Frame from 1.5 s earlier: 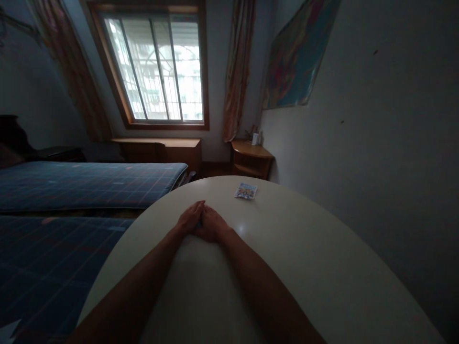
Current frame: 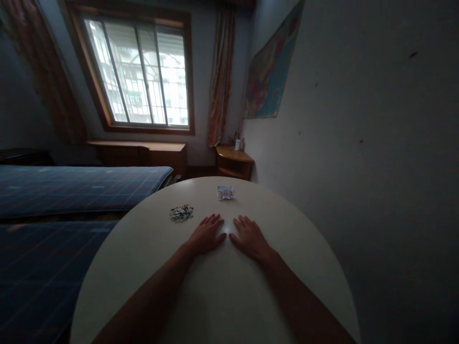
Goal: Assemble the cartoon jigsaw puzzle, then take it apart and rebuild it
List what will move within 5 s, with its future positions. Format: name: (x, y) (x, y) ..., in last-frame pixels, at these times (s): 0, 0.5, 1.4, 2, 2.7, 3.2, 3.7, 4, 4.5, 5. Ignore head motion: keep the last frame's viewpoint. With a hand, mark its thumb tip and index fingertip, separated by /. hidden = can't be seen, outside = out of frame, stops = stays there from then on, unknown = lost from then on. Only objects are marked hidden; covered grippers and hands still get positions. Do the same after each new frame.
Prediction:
pile of small jigsaw pieces: (181, 213) (181, 213) (186, 211) (232, 241) (229, 244) stops
left hand: (223, 235)/(224, 221) (224, 238)/(226, 223) (197, 212)/(192, 205) (236, 248)/(238, 228) (221, 239)/(224, 238) (218, 233)/(219, 236) (209, 223)/(211, 224) (218, 234)/(218, 231) (223, 243)/(220, 241) (216, 227)/(215, 228)

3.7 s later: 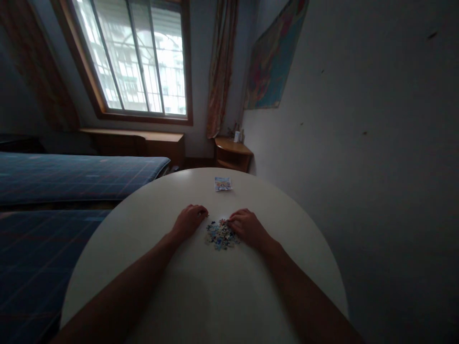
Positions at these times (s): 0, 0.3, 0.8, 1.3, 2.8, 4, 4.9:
left hand: (206, 213)/(207, 214) (214, 223)/(215, 220) (219, 232)/(216, 231) (212, 216)/(211, 217) (213, 230)/(213, 229) (210, 229)/(211, 226) (207, 214)/(208, 214)
right hand: (227, 222)/(227, 222) (243, 211)/(241, 210) (245, 214)/(243, 214) (251, 213)/(249, 212) (229, 232)/(225, 226) (228, 229)/(226, 224) (254, 218)/(254, 220)

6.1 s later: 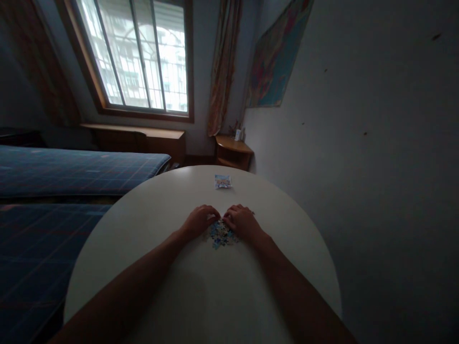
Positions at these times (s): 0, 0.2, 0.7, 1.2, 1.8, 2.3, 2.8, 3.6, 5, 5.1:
left hand: (216, 217)/(219, 217) (208, 211)/(209, 210) (204, 229)/(206, 227) (215, 227)/(218, 226) (216, 224)/(216, 225) (212, 213)/(213, 216) (216, 220)/(217, 219) (215, 234)/(218, 230) (204, 214)/(202, 211) (201, 215)/(200, 212)
right hand: (224, 219)/(225, 219) (225, 221)/(226, 220) (241, 205)/(242, 210) (250, 208)/(249, 209) (225, 227)/(224, 223) (232, 212)/(232, 213) (220, 220)/(220, 217) (222, 235)/(221, 229) (253, 221)/(251, 221) (254, 224)/(253, 224)

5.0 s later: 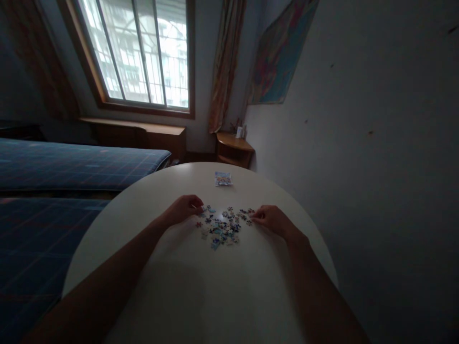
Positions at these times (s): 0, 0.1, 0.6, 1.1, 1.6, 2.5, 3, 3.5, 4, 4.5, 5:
left hand: (203, 211)/(201, 208) (200, 212)/(199, 209) (206, 219)/(206, 216) (211, 230)/(213, 228) (217, 213)/(217, 214) (227, 233)/(231, 230) (214, 232)/(217, 231) (204, 241)/(207, 237) (212, 242)/(215, 238) (212, 238)/(212, 238) (210, 239)/(211, 240)
right hand: (253, 219)/(251, 219) (254, 222)/(253, 222) (236, 229)/(233, 222) (229, 232)/(227, 228) (226, 233)/(227, 232) (233, 231)/(230, 229) (236, 224)/(236, 226) (240, 228)/(241, 228) (245, 238)/(246, 236) (248, 242)/(246, 239) (233, 244)/(229, 240)

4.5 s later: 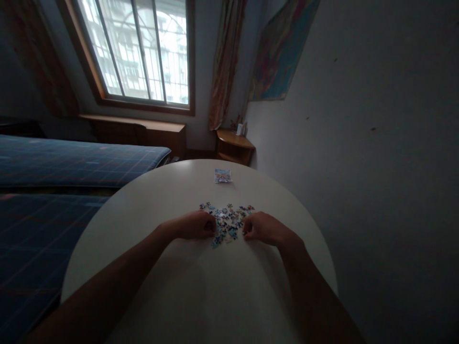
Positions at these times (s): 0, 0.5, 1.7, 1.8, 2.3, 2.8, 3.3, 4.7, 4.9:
left hand: (212, 235)/(212, 235) (210, 236)/(210, 236) (197, 240)/(198, 237) (197, 245)/(199, 240) (201, 233)/(203, 228) (201, 224)/(201, 225) (200, 239)/(204, 221) (205, 222)/(214, 204) (209, 216)/(216, 202)
right hand: (248, 239)/(246, 236) (233, 241)/(228, 236) (248, 223)/(251, 225) (249, 221)/(252, 224) (249, 215)/(250, 206) (232, 219)/(238, 204) (230, 216)/(235, 203) (211, 231)/(217, 209) (221, 221)/(230, 204)

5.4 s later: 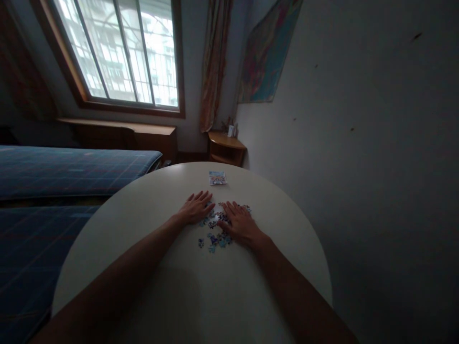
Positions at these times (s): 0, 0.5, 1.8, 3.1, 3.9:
pile of small jigsaw pieces: (218, 226) (220, 228) (221, 219) (221, 203) (220, 204)
left hand: (214, 206)/(212, 195) (217, 228)/(221, 208) (230, 236)/(214, 208) (221, 235)/(221, 200) (216, 212)/(210, 196)
right hand: (217, 222)/(222, 206) (228, 216)/(235, 203) (229, 222)/(233, 205) (230, 192)/(229, 192) (224, 221)/(228, 204)

